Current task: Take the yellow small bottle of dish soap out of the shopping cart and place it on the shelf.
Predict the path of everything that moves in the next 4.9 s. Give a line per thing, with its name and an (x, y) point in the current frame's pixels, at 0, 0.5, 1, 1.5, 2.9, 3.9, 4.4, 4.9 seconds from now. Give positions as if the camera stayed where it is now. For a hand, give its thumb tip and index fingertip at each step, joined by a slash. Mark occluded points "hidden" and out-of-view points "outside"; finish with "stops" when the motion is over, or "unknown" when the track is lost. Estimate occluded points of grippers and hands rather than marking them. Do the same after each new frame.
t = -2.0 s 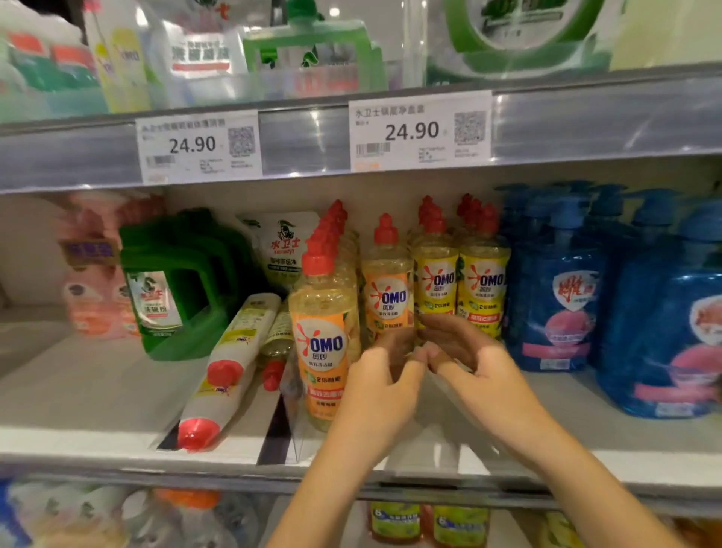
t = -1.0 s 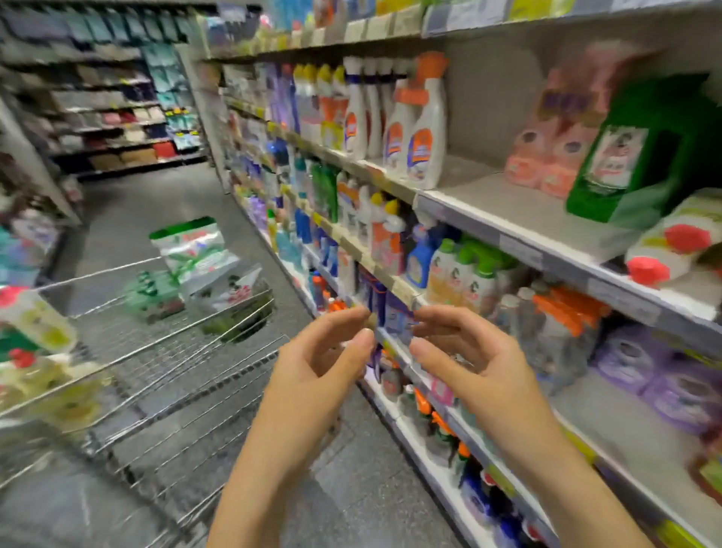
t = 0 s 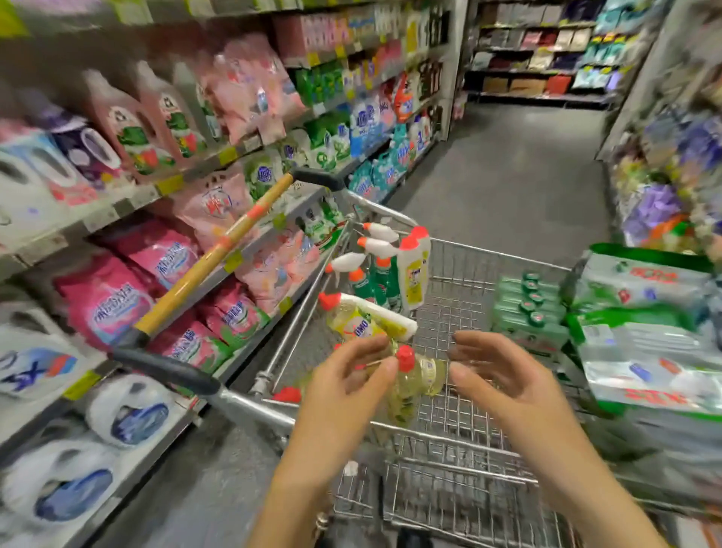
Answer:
orange-label OMO dish soap bottle: (429, 375) (429, 375) (388, 368) (418, 328) (547, 336) hidden hidden hidden
left hand: (396, 364)/(396, 339) (377, 316)/(379, 302) (363, 348)/(367, 335) (375, 283)/(376, 263) (522, 365)/(518, 310) unknown
right hand: (449, 373)/(446, 342) (402, 346)/(396, 326) (401, 385)/(381, 344) (418, 344)/(417, 307) (517, 370)/(560, 303) unknown

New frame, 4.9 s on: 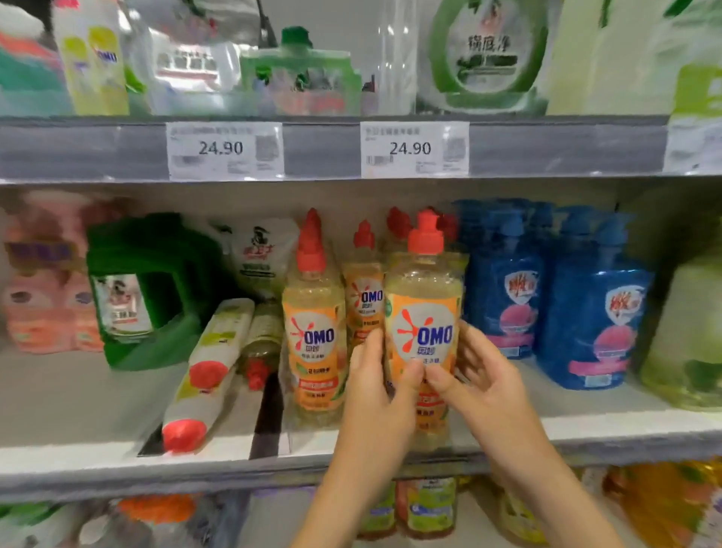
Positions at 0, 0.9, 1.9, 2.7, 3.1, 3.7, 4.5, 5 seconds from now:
orange-label OMO dish soap bottle: (423, 337) (370, 305) hidden hidden hidden hidden hidden hidden
left hand: (422, 354)/(408, 324) (382, 358)/(352, 305) unknown
right hand: (425, 371)/(434, 320) (372, 329)/(376, 289) unknown

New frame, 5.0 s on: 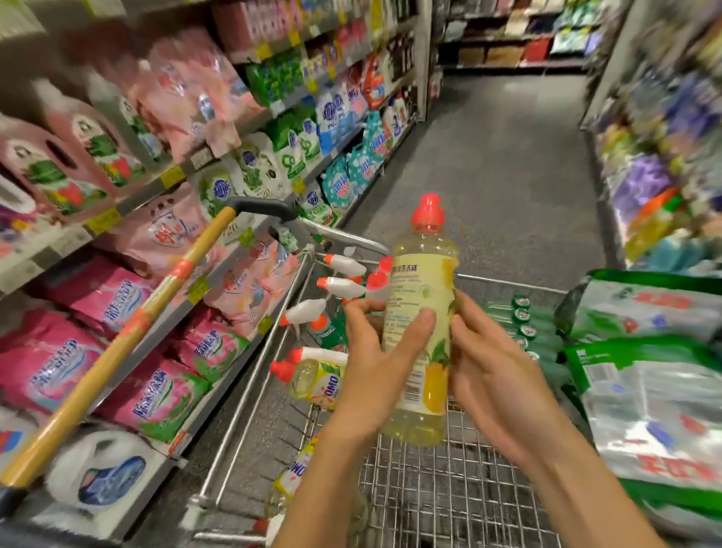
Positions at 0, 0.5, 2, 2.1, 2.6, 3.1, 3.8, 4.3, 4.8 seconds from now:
yellow-label OMO dish soap bottle: (421, 331) outside hidden hidden hidden hidden hidden hidden hidden
left hand: (435, 318)/(399, 298) outside unknown
right hand: (443, 323)/(425, 285) outside unknown

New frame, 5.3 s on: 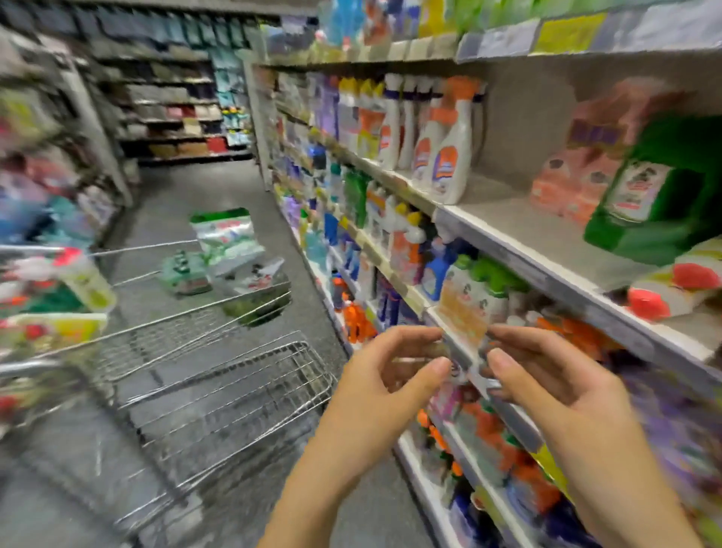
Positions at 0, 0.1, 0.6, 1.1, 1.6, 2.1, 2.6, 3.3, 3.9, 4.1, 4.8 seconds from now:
yellow-label OMO dish soap bottle: (51, 336) (51, 336) (51, 336) (51, 336) (51, 336) (45, 337) (50, 303) (50, 221) (94, 208) (102, 211) outside
left hand: (445, 363)/(447, 339) (333, 348)/(338, 325) (91, 325)/(88, 309) (55, 278)/(54, 270) (5, 314)/outside (45, 333)/(37, 334) (55, 298)/(29, 290) (36, 208)/(36, 206) (85, 199)/(88, 200) (89, 201)/(103, 201) outside/(274, 483)
right hand: (497, 369)/(484, 341) (374, 346)/(370, 323) (107, 309)/(103, 290) (85, 258)/(84, 255) (50, 302)/(50, 286) (52, 339)/(49, 321) (54, 315)/(54, 293) (43, 213)/(54, 214) (91, 195)/(101, 195) (90, 197)/(107, 197) outside/(303, 516)

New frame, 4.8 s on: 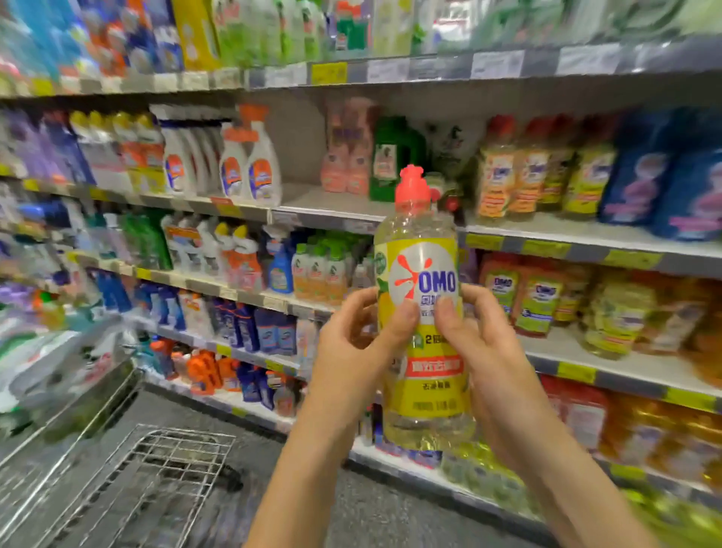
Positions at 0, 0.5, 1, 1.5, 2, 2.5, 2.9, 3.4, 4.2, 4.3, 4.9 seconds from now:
yellow-label OMO dish soap bottle: (421, 320) outside (637, 209) (579, 182) (563, 175) (552, 173) (558, 171) stops
left hand: (417, 309)/(408, 295) outside (654, 199)/(642, 194) (580, 188)/(568, 177) (557, 187)/(544, 177) (563, 215)/(551, 197) (560, 205)/(555, 192) (545, 203)/(546, 196) (250, 309)/(244, 299) (189, 344)/(181, 333) outside
right hand: (441, 308)/(432, 287) outside (655, 198)/(640, 197) (584, 184)/(588, 170) (566, 190)/(576, 179) (553, 202)/(551, 186) (564, 196)/(558, 181) (555, 200)/(554, 192) (286, 297)/(267, 296) (234, 325)/(211, 324) outside

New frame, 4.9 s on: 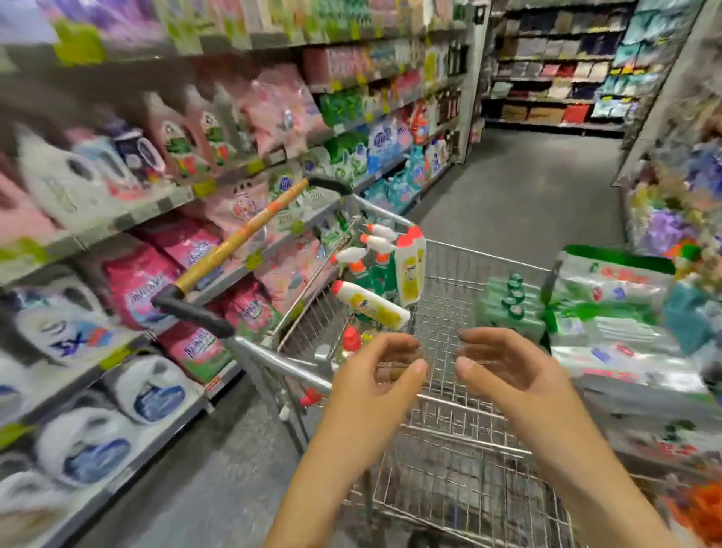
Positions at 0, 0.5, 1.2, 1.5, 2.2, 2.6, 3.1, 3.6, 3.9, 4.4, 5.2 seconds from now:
yellow-label OMO dish soap bottle: hidden (362, 305) (345, 376) (358, 345) (404, 243) (430, 229) (413, 303) hidden hidden hidden hidden
left hand: (425, 363)/(428, 344) (351, 288)/(359, 281) (334, 350)/(334, 352) (341, 306)/(343, 303) (403, 245)/(403, 245) (426, 227)/(430, 230) (396, 305)/(434, 310) unknown
right hand: (456, 366)/(456, 340) (388, 292)/(387, 279) (363, 374)/(340, 353) (373, 363)/(368, 337) (403, 258)/(405, 242) (446, 238)/(439, 227) (422, 340)/(446, 302) unknown

